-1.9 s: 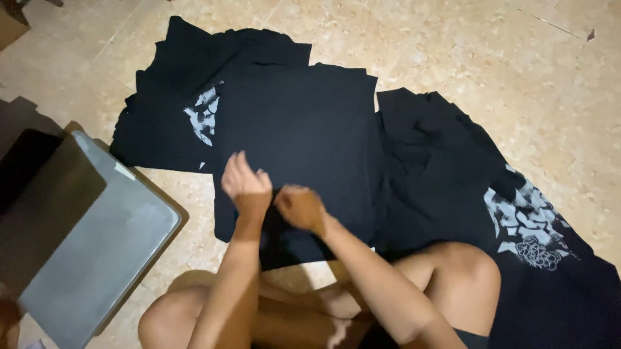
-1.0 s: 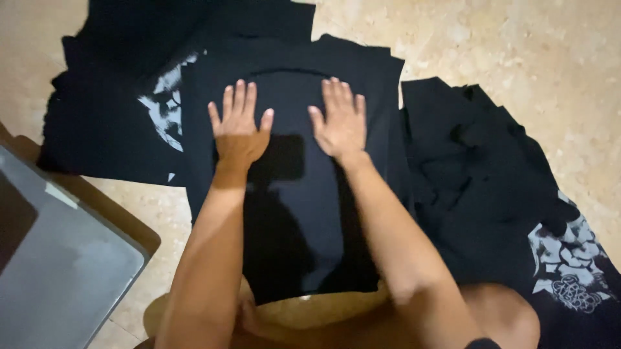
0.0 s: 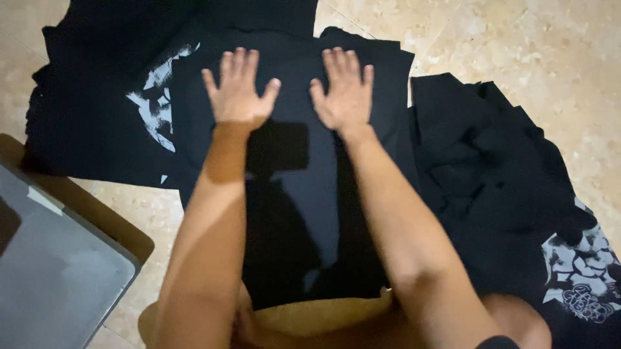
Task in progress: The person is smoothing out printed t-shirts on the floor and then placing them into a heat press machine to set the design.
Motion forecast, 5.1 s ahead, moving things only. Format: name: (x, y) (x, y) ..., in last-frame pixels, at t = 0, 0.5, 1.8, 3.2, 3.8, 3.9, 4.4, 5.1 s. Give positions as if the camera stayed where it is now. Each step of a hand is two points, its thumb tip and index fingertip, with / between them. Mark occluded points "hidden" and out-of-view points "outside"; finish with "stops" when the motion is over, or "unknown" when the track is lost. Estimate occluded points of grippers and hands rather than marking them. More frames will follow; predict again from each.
plain black t-shirt panel: (291, 165) (293, 171) (293, 182) (300, 188) (302, 194) (303, 193) (303, 179) (306, 169)
left hand: (276, 81)/(253, 50) (217, 59)/(186, 35) (247, 176)/(220, 152) (300, 232)/(291, 209) (238, 216)/(209, 211) (231, 210)/(202, 202) (229, 202)/(225, 209) (218, 209)/(220, 207)
right hand: (314, 81)/(327, 50) (371, 45)/(389, 13) (334, 161)/(351, 133) (302, 238)/(309, 211) (324, 240)/(332, 205) (295, 243)/(297, 208) (240, 245)/(223, 213) (233, 245)/(217, 220)

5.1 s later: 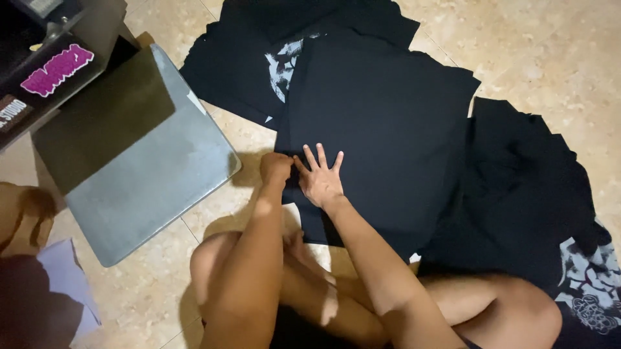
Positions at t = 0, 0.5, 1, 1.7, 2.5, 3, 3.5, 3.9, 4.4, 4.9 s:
plain black t-shirt panel: (374, 141) (378, 144) (379, 144) (363, 143) (361, 149) (371, 151) (386, 162) (391, 229) (332, 271) (220, 252)
left hand: (289, 159)/(289, 160) (295, 132)/(288, 132) (287, 128)/(282, 128) (314, 118)/(299, 109) (307, 120)/(290, 126) (306, 112)/(289, 123) (285, 111)/(286, 127) (249, 177)/(264, 179) (175, 284)/(208, 270) (74, 299)/(117, 286)
right hand: (301, 181)/(295, 159) (297, 177)/(292, 165) (295, 177)/(292, 164) (419, 143)/(436, 132) (451, 134)/(458, 146) (476, 125)/(466, 134) (545, 127)/(521, 136) (616, 191)/(576, 189) (478, 180)/(470, 178) (283, 130)/(294, 133)

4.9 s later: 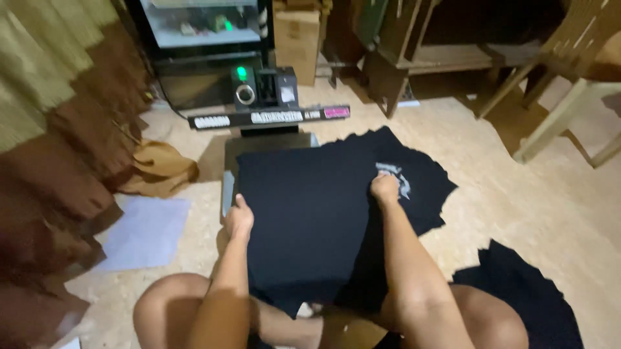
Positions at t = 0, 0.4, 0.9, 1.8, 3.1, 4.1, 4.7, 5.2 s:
plain black t-shirt panel: (310, 223) (289, 204) (285, 209) (283, 194) (282, 189) (279, 180) stops
left hand: (235, 195)/(241, 212) (215, 180)/(222, 197) (216, 186)/(220, 201) (232, 177)/(220, 177) (275, 228)/(280, 201) (272, 212)/(277, 187) (276, 209)/(277, 183) (278, 208)/(276, 184)
right hand: (382, 172)/(382, 182) (352, 157)/(351, 169) (338, 160)/(336, 170) (318, 160)/(326, 157) (302, 224)/(293, 199) (297, 209)/(290, 186) (290, 205)/(291, 179) (290, 204)/(291, 179)

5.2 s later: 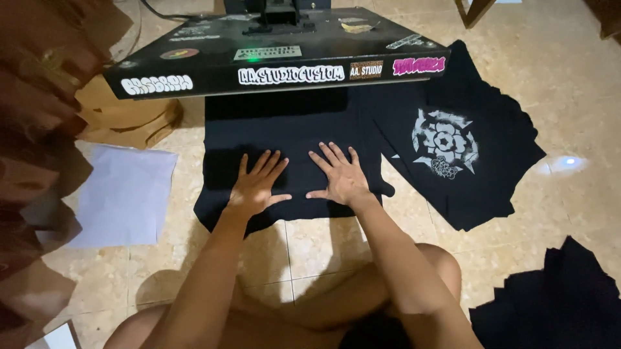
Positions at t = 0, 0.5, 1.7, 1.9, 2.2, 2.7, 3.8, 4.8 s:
left hand: (289, 198)/(287, 161) (292, 210)/(289, 182) (274, 150)/(258, 131) (280, 153)/(260, 133) (343, 171)/(341, 155) (370, 181)/(365, 168) (365, 168)/(359, 173) (377, 161)/(367, 154)
right hand: (306, 197)/(310, 154) (330, 200)/(340, 164) (344, 147)/(361, 131) (360, 146)/(369, 132) (389, 141)/(385, 139) (371, 144)/(366, 141) (357, 136)/(359, 137) (357, 135)/(358, 135)

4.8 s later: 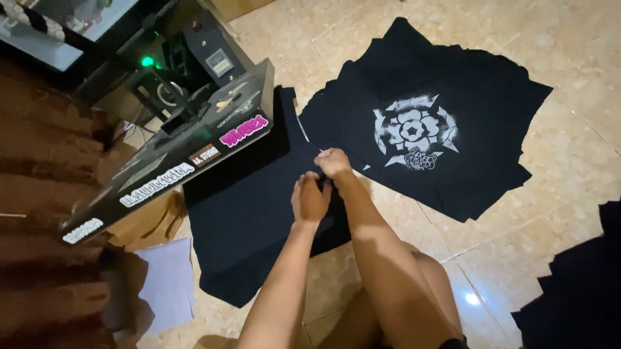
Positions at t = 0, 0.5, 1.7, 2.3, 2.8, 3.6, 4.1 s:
plain black t-shirt panel: (260, 204) (261, 201) (262, 213) (232, 286) stops
sticker-covered heat press lid with handle: (177, 153) (177, 153) (177, 153) (177, 153) (188, 131) (231, 173) (237, 178)
left hand: (327, 182)/(317, 180) (321, 172)/(318, 176) (343, 210)/(344, 208) (68, 159)/(73, 147) outside (77, 181)/(69, 169) (211, 266)/(211, 251)
right hand: (313, 161)/(318, 159) (309, 161)/(314, 163) (315, 145)/(326, 141) (93, 123)/(95, 112) outside outside/(30, 187) (205, 272)/(223, 249)

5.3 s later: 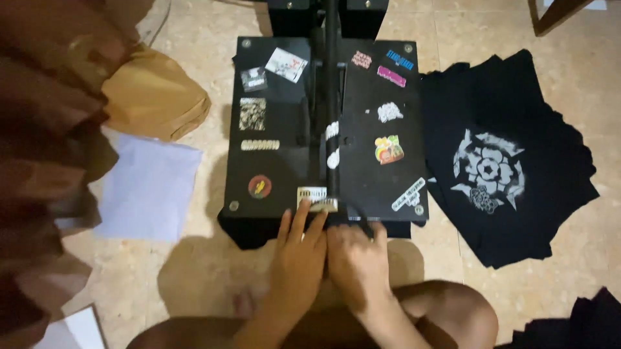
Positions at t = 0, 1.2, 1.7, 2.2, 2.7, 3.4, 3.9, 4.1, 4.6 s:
sticker-covered heat press lid with handle: (328, 128) (328, 123) (325, 121) (324, 120) (322, 117) stops
left hand: (325, 243)/(331, 228) (324, 233)/(323, 233) (318, 226)/(311, 226) (319, 242)/(322, 214) (323, 242)/(323, 226) stops
right hand: (339, 238)/(334, 242) (339, 232)/(338, 236) (332, 230)/(331, 235) (323, 237)/(315, 216) (323, 233)/(323, 226) (318, 243)/(319, 233) (321, 241)/(319, 232) (320, 237)/(318, 225) (313, 239)/(318, 227)

